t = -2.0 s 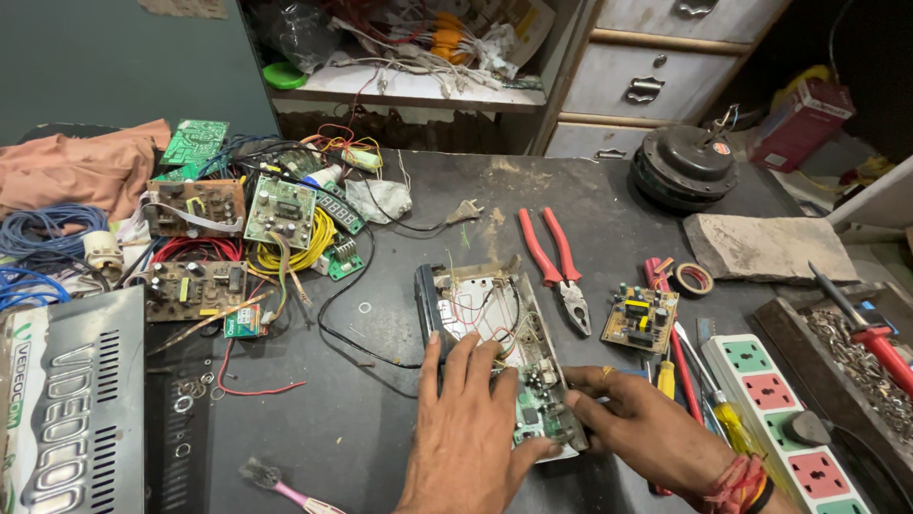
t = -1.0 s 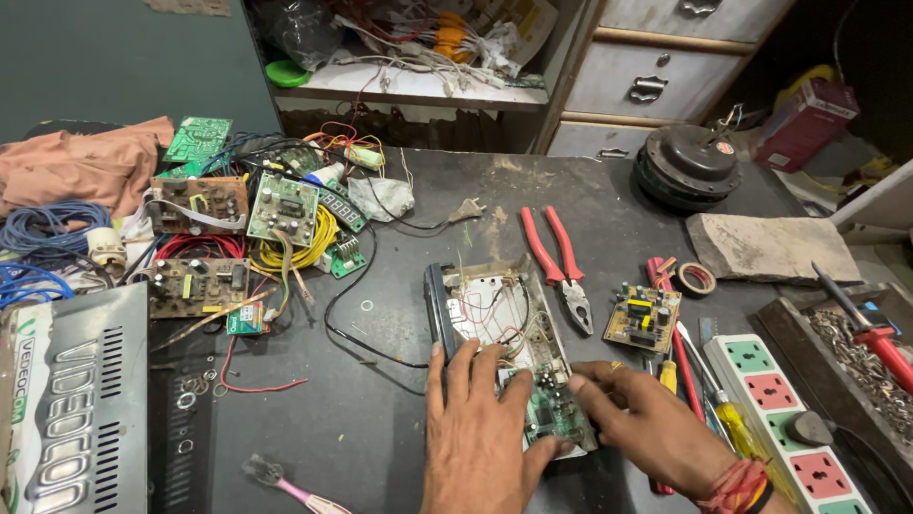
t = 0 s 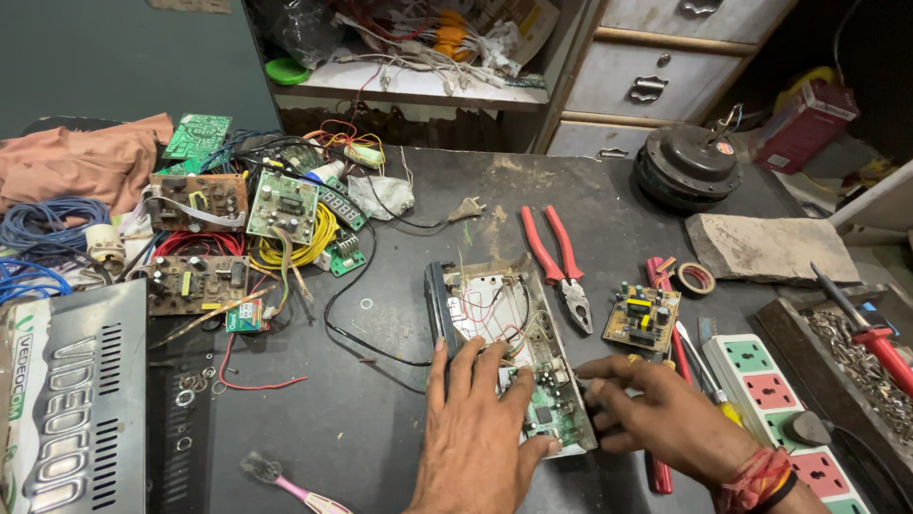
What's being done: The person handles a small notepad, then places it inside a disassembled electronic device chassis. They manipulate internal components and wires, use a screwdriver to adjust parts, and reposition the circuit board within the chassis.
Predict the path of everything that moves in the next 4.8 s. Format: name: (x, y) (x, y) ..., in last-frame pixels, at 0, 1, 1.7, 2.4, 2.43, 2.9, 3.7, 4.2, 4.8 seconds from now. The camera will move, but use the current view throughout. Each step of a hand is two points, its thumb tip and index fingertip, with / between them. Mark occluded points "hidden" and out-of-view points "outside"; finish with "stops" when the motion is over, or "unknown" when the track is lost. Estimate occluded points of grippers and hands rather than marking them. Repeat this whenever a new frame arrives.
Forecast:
open metal device chassis: (505, 351) (505, 352) (485, 346) (484, 350) (483, 350) (470, 341) (478, 319) (485, 305) (518, 322)
green main circuit board: (548, 410) (545, 410) (518, 378) (527, 402) (527, 402) (511, 401) hidden hidden hidden
left hand: (554, 451)/(526, 365) (550, 453)/(527, 363) (545, 411)/(523, 376) (551, 424)/(523, 372) (552, 425)/(524, 372) (540, 420)/(514, 368) (510, 378)/(501, 343) (479, 340)/(479, 318) (473, 345)/(485, 334)
right hand: (593, 385)/(582, 378) (559, 415)/(574, 378) (543, 418)/(556, 380) (536, 439)/(548, 365) (536, 443)/(547, 362) (534, 450)/(539, 360) (538, 394)/(531, 340) (530, 379)/(530, 330) (525, 389)/(525, 337)

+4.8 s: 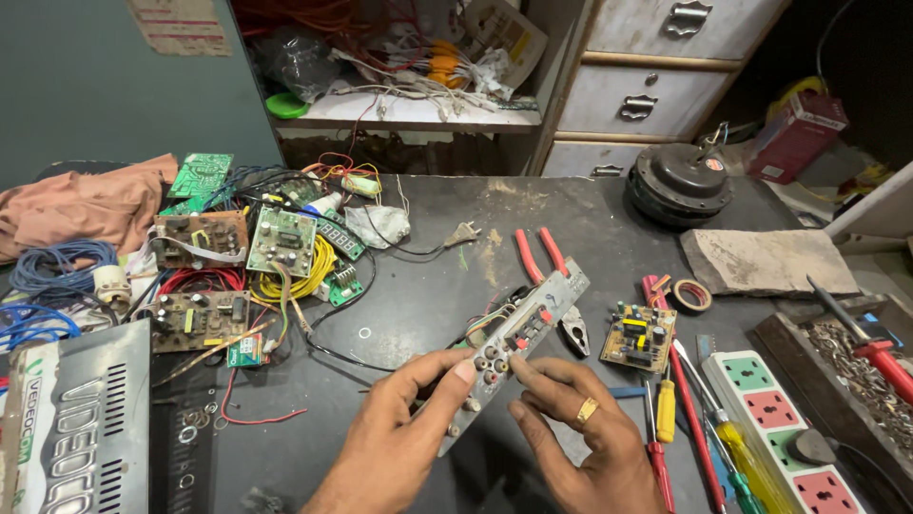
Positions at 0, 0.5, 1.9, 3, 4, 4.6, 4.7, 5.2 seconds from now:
open metal device chassis: (506, 350) (504, 349) (463, 345) (461, 353) (478, 350) (469, 331) (479, 329) (514, 334)
left hand: (463, 375)/(476, 362) (462, 373)/(482, 366) (483, 379)/(476, 357) (486, 411)/(482, 393) (496, 393)/(493, 383) (491, 376)/(487, 349) (475, 367)/(478, 346) (481, 360)/(488, 348)
right hand: (517, 417)/(513, 364) (516, 418)/(510, 372) (462, 431)/(488, 398) (507, 415)/(501, 394) (277, 431)/(292, 413) (558, 380)/(555, 360) (542, 385)/(541, 363) (529, 396)/(527, 372)

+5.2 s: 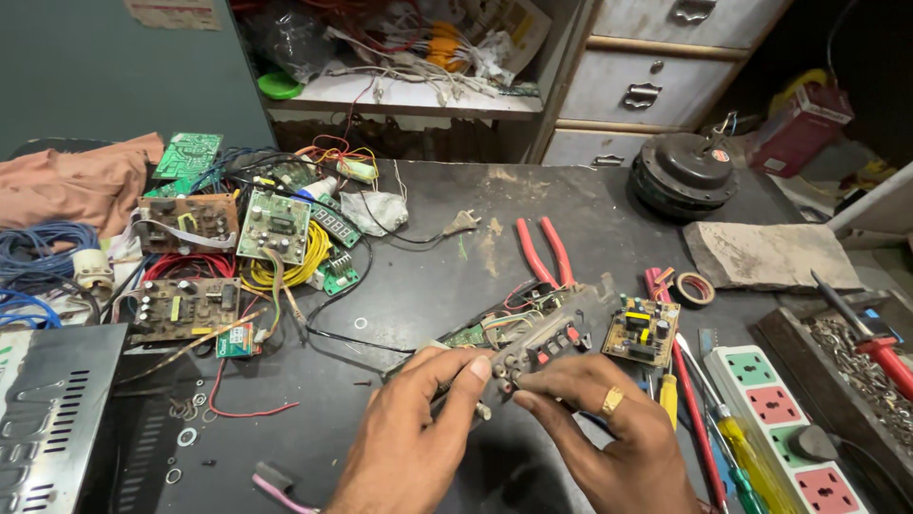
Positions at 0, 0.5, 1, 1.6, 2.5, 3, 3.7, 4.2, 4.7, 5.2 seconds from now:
open metal device chassis: (514, 340) (515, 342) (510, 343) (514, 344) (515, 344) (520, 340) (426, 294) (464, 313) (493, 330) (497, 331)
left hand: (478, 369)/(486, 353) (480, 372)/(487, 355) (484, 369)/(486, 357) (481, 381)/(489, 365) (483, 379)/(485, 366) (464, 355)/(466, 348) (378, 319)/(390, 328) (408, 331)/(417, 326) (441, 355)/(450, 349) (457, 376)/(472, 366)
right hand: (529, 407)/(527, 382) (531, 403)/(530, 374) (538, 408)/(519, 380) (538, 420)/(519, 392) (536, 404)/(532, 381) (581, 472)/(586, 460) (513, 408)/(501, 385) (488, 394)/(482, 367) (517, 391)/(510, 366) (507, 399)/(496, 376)

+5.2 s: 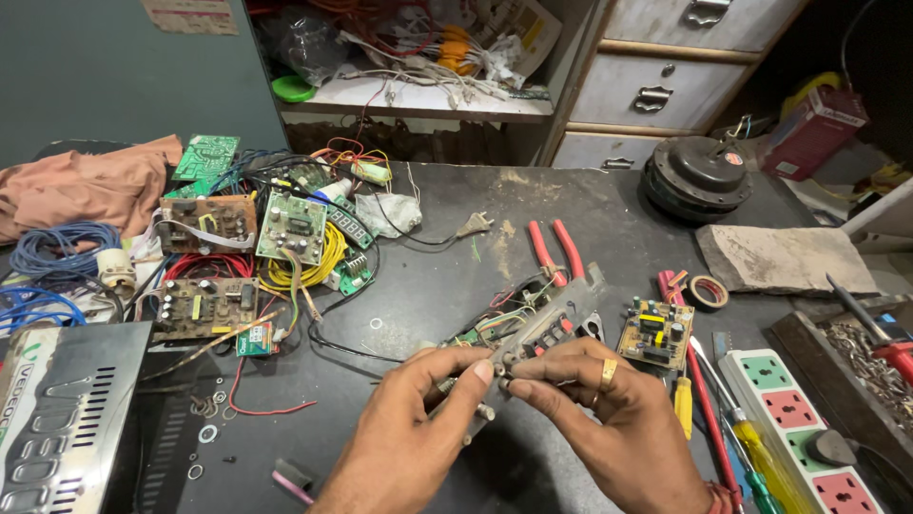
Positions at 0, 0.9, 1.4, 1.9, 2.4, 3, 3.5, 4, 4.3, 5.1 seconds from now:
red-handled screwdriver: (676, 464) (676, 464) (676, 464) (676, 464) (676, 464) (676, 464) (676, 464) (676, 464) (676, 464) (752, 373)
left hand: (482, 374)/(495, 365) (496, 374)/(500, 365) (495, 377)/(502, 365) (499, 381)/(501, 368) (503, 383)/(504, 368) (507, 391)/(505, 374) (507, 386)/(504, 369) (499, 372)/(495, 358) (494, 367)/(495, 356) (483, 352)/(482, 343)
right hand: (530, 398)/(519, 375) (536, 403)/(524, 377) (539, 395)/(528, 377) (541, 400)/(535, 382) (541, 395)/(544, 383) (550, 389)/(553, 393) (553, 396)/(551, 388) (641, 364)/(644, 362) (667, 403)/(679, 400) (709, 384)/(706, 356)

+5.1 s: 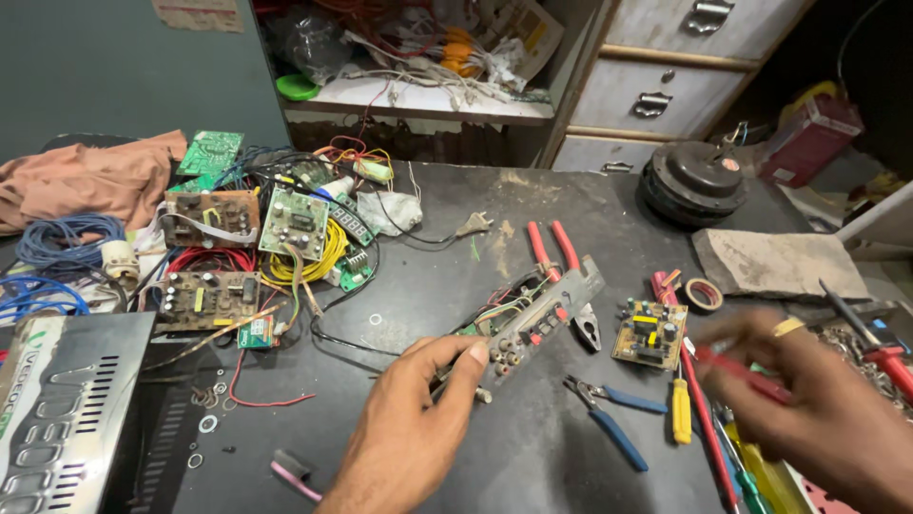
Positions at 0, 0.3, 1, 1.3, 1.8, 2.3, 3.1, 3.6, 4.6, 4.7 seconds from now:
open metal device chassis: (525, 326) (522, 321) (509, 313) (507, 315) (509, 315) (510, 318) (512, 322) stops
red-handled screwdriver: (742, 376) (672, 338) (617, 370) (615, 363) (613, 361) (611, 361) (610, 359) (612, 373) stops
left hand: (480, 350)/(480, 342) (473, 337)/(466, 337) (460, 329)/(457, 331) (457, 330)/(459, 331) (457, 335)/(456, 330) (461, 335)/(459, 334) (467, 339)/(467, 342) (468, 344)/(469, 342) (471, 352)/(472, 342) (472, 351)/(471, 342)
right hand: (701, 387)/(699, 359) (625, 349)/(628, 316) (586, 376)/(650, 314) (587, 368)/(650, 305) (581, 368)/(641, 308) (582, 368)/(641, 306) (628, 365)/(695, 293) (608, 363)/(650, 296) (618, 373)/(652, 313) (619, 373)/(654, 317)

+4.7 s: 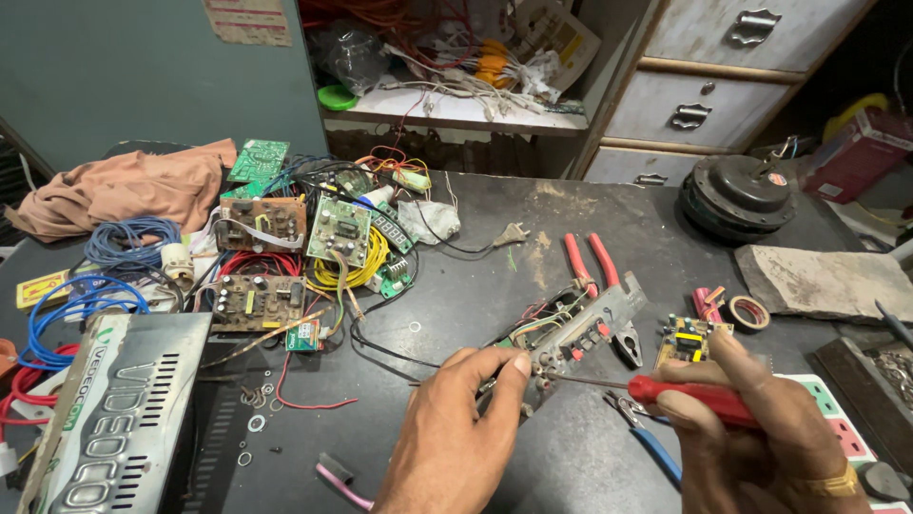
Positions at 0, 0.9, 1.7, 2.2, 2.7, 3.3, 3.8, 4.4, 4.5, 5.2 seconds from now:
right hand: (679, 393)/(718, 337) (695, 405)/(712, 353) (697, 400)/(733, 345) (695, 403)/(732, 341) (687, 391)/(724, 329) (695, 395)/(718, 349) (692, 383)/(713, 331) (688, 391)/(713, 337) (677, 392)/(711, 338) (660, 398)/(706, 339)

